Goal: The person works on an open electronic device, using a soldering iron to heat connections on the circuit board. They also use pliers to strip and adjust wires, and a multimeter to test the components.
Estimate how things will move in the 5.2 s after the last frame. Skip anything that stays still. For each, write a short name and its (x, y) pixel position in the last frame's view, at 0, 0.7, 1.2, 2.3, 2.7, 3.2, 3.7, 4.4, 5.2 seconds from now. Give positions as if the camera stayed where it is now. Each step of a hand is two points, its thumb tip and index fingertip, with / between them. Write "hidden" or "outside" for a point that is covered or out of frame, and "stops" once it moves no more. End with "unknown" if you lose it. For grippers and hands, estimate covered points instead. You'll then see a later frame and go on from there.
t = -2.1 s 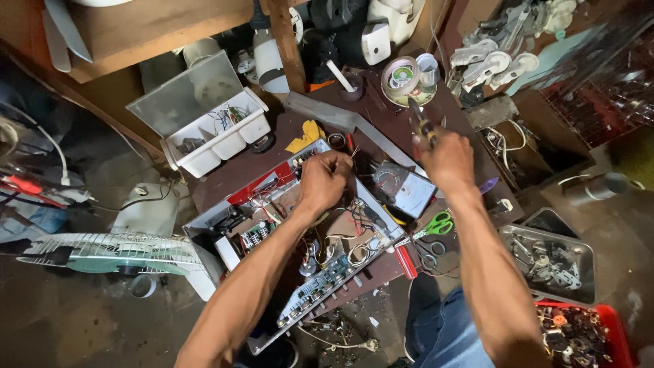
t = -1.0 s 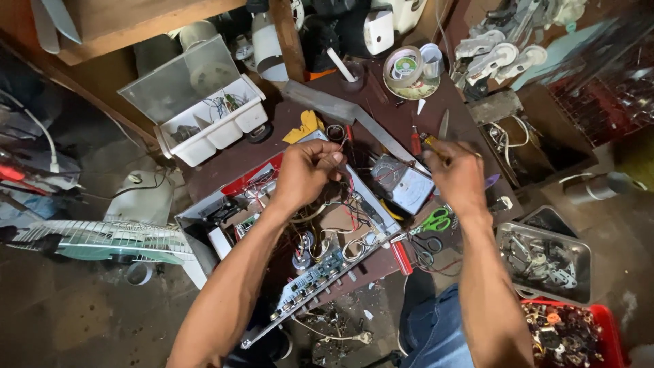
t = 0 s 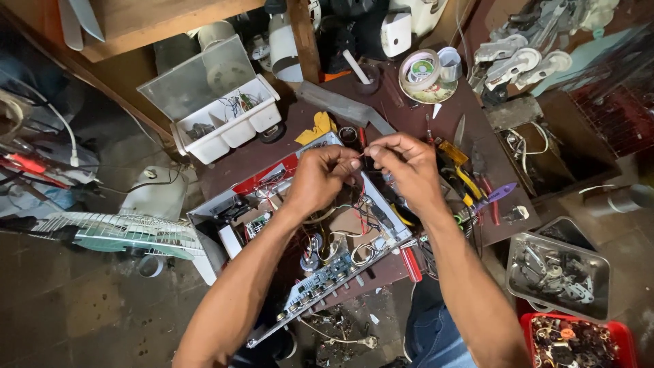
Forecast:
thin red wire: (363, 155) (363, 150) (362, 151) (345, 160) (344, 162) (345, 163) (345, 163) (343, 161) (349, 165)
left hand: (358, 164)/(361, 160) (359, 155)/(361, 150) (359, 156)/(362, 152) (341, 159)/(343, 159) (343, 161)/(342, 161) (342, 162)/(342, 163) (344, 162)/(344, 165) (343, 162)/(344, 164) (350, 170)/(350, 164)
right hand: (370, 148)/(370, 143) (374, 147)/(378, 134) (365, 150)/(363, 142) (350, 156)/(348, 151) (349, 156)/(347, 157) (350, 159)/(354, 159) (351, 158)/(356, 162) (338, 162)/(337, 158) (350, 156)/(359, 164)

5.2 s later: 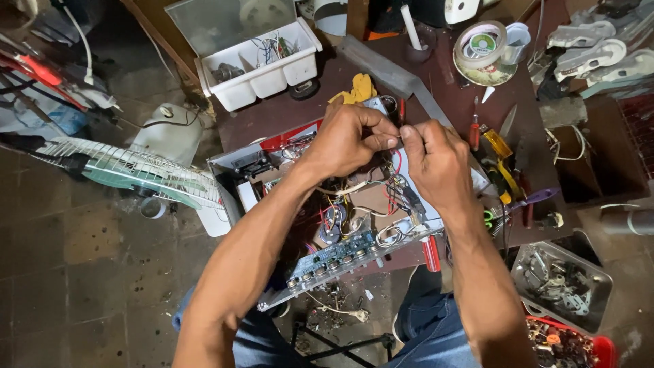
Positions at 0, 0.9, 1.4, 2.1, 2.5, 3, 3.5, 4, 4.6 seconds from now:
open metal electronic device: (326, 201) (326, 201) (326, 201) (324, 196) (326, 195) (325, 194) (325, 193) (327, 191) (325, 178)
thin red wire: (399, 138) (397, 138) (387, 131) (388, 127) (379, 130) (381, 125) (395, 118) (390, 129) (377, 142)
left hand: (399, 144)/(399, 137) (397, 140)/(396, 136) (339, 138)/(341, 96) (263, 139)/(265, 136) (280, 138)/(282, 138) (290, 145)/(289, 146) (291, 150)/(289, 152) (293, 156)/(290, 158) (327, 195)/(332, 188)
right hand: (404, 128)/(411, 139) (396, 133)/(402, 136) (410, 131)/(410, 137) (413, 115)/(406, 126) (397, 122)/(393, 136) (411, 108)/(400, 136) (434, 106)/(415, 122) (424, 115)/(415, 134) (387, 167)/(391, 159)

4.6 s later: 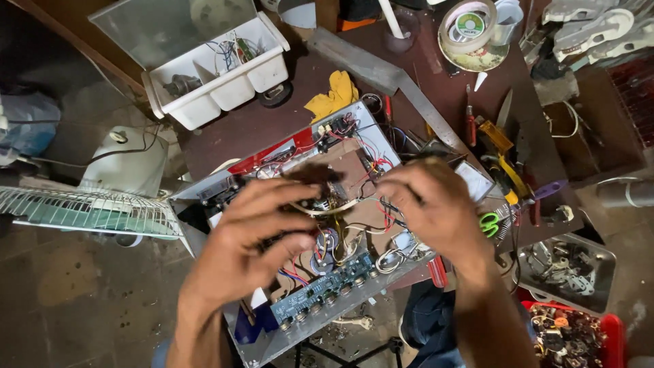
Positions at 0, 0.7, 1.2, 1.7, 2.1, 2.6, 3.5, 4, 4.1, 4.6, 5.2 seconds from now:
open metal electronic device: (309, 223) (312, 226) (314, 222) (310, 224) (313, 224) (314, 221) (317, 217) (317, 217) (317, 216) (320, 215) (311, 218)
thin black wire: hidden hidden (384, 125) (384, 125) (384, 125) (384, 125) (400, 149) (404, 151) (404, 151) (399, 149) (398, 149)
left hand: (313, 245)/(319, 233) (321, 223)/(318, 176) (312, 221)/(304, 173) (313, 223)/(305, 175) stops
right hand: (382, 192)/(386, 182) (423, 183)/(421, 169) (418, 198)/(384, 180) (406, 199)/(376, 188) (404, 195)/(377, 186) (402, 189)/(410, 138) (423, 161)/(413, 172) (434, 155)/(416, 159) (429, 158)/(423, 188) (429, 153)/(420, 149) (424, 171)/(414, 181)

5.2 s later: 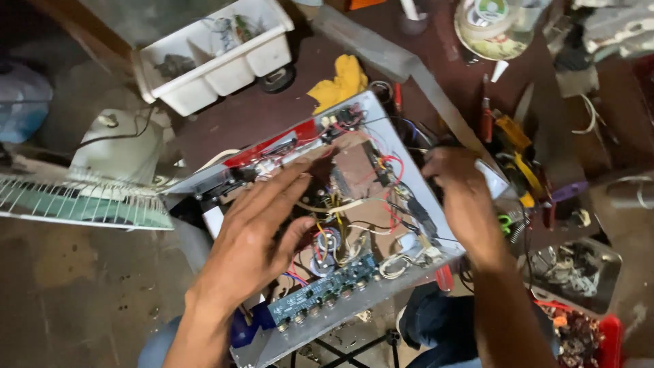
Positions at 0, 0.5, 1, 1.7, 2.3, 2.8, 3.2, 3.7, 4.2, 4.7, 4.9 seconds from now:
open metal electronic device: (312, 221) (305, 215) (318, 217) (306, 215) (304, 213) (315, 212) (324, 215) stops
right hand: (436, 170)/(425, 180) (448, 155)/(417, 170) (453, 153)/(432, 160) (443, 163)/(419, 165) (442, 162)/(435, 192) (442, 158)/(419, 155) (453, 153)/(424, 164) (447, 156)/(425, 154) (448, 155)/(424, 158) (446, 157)/(432, 193) (443, 153)/(421, 157)

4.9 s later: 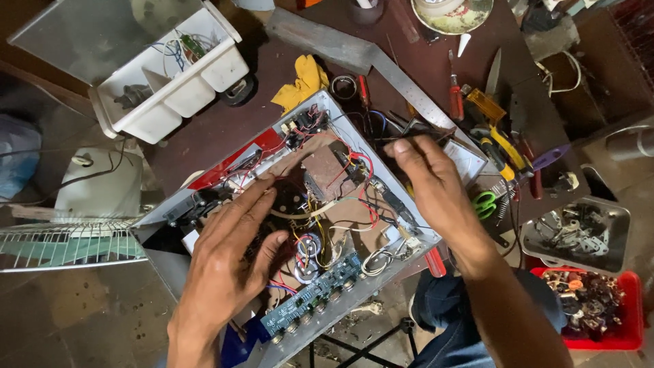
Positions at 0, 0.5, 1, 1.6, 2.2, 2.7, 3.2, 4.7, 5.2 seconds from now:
right hand: (402, 145)/(385, 151) (412, 146)/(394, 160) (402, 145)/(383, 161) (404, 149)/(391, 175) (411, 144)/(397, 144) (403, 148)/(391, 173) (396, 152)/(387, 151) (412, 145)/(397, 159) (408, 147)/(392, 152)

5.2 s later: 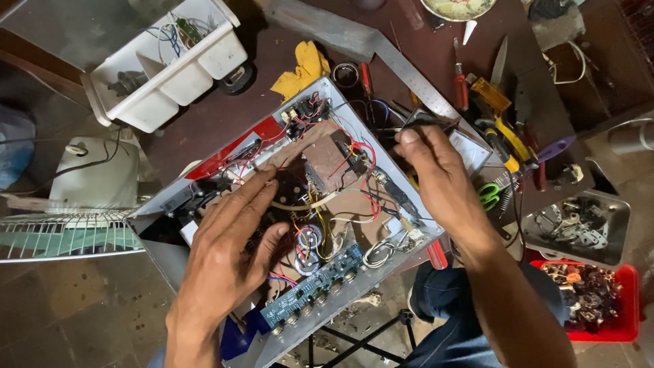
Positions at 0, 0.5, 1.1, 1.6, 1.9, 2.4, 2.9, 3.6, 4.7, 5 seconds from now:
left hand: (287, 230)/(277, 184) (288, 230)/(277, 184) (285, 231)/(273, 184) (286, 231)/(274, 184) (283, 231)/(271, 184) (280, 229)/(267, 179) stops
right hand: (413, 137)/(396, 143) (417, 134)/(403, 142) (407, 138)/(389, 147) (410, 141)/(401, 170) (404, 140)/(390, 143) (403, 141)/(387, 145) (408, 142)/(397, 156) (410, 139)/(398, 134) (419, 136)/(405, 135) (412, 138)/(394, 143)

